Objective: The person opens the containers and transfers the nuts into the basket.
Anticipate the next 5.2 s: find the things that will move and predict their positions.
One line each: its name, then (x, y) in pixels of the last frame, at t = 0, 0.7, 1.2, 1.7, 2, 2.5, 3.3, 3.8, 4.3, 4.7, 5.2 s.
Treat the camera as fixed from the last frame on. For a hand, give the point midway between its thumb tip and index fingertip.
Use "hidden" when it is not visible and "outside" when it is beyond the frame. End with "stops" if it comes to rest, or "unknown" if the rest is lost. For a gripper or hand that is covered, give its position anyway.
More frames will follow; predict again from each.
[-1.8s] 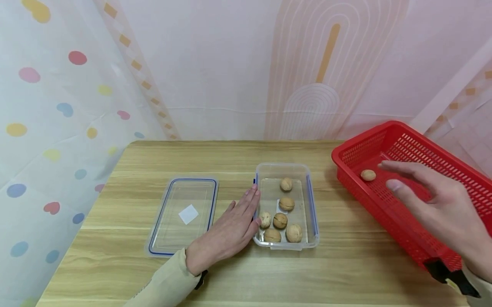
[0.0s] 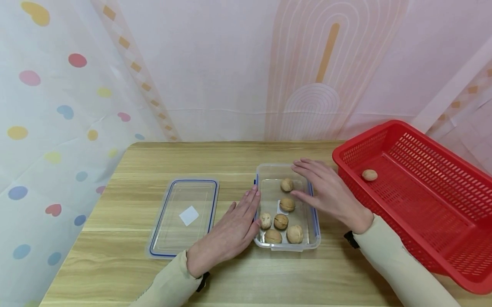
light brown walnut: (287, 185) (287, 185) (287, 185) (286, 185) (283, 188) (285, 190) (285, 191) (283, 190) (286, 187) (291, 186) (302, 189)
right hand: (279, 180) (273, 184) (272, 184) (274, 192) (269, 192) (267, 189) (270, 193) (268, 190) (272, 188) (277, 186) (287, 191)

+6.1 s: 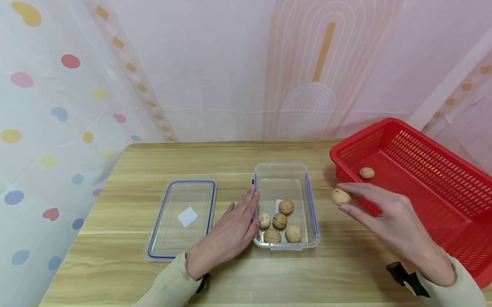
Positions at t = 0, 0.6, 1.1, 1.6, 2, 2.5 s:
light brown walnut: (341, 197) (384, 200) (409, 188) (409, 167) (401, 160) (394, 159)
right hand: (324, 198) (370, 202) (393, 187) (396, 167) (386, 159) (376, 157)

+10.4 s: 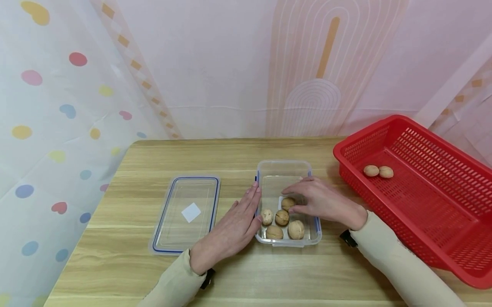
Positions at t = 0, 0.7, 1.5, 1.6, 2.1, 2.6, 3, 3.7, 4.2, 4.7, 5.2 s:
ridged brown walnut: (288, 204) (288, 203) (289, 200) (289, 200) (293, 200) (302, 201) (308, 201) (332, 203) (360, 199) (390, 196) (416, 188)
right hand: (275, 202) (275, 205) (275, 201) (276, 200) (280, 201) (289, 201) (294, 201) (319, 203) (346, 202) (377, 199) (401, 187)

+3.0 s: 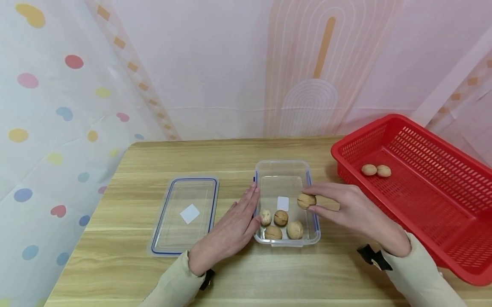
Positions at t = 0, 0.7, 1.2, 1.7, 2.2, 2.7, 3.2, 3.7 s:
ridged brown walnut: (306, 200) (330, 202) (357, 199) (387, 195) (413, 186) (418, 174) (405, 168) (393, 173)
right hand: (292, 200) (317, 203) (344, 201) (375, 198) (399, 185) (407, 174) (393, 169) (382, 171)

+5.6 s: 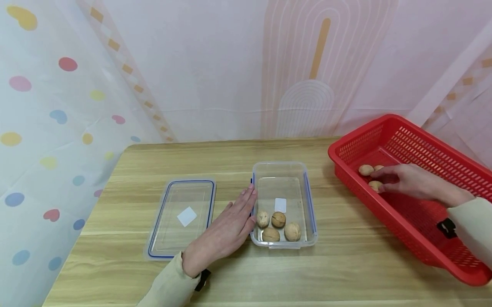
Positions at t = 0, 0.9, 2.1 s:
right hand: (361, 182) (384, 176) (363, 208)

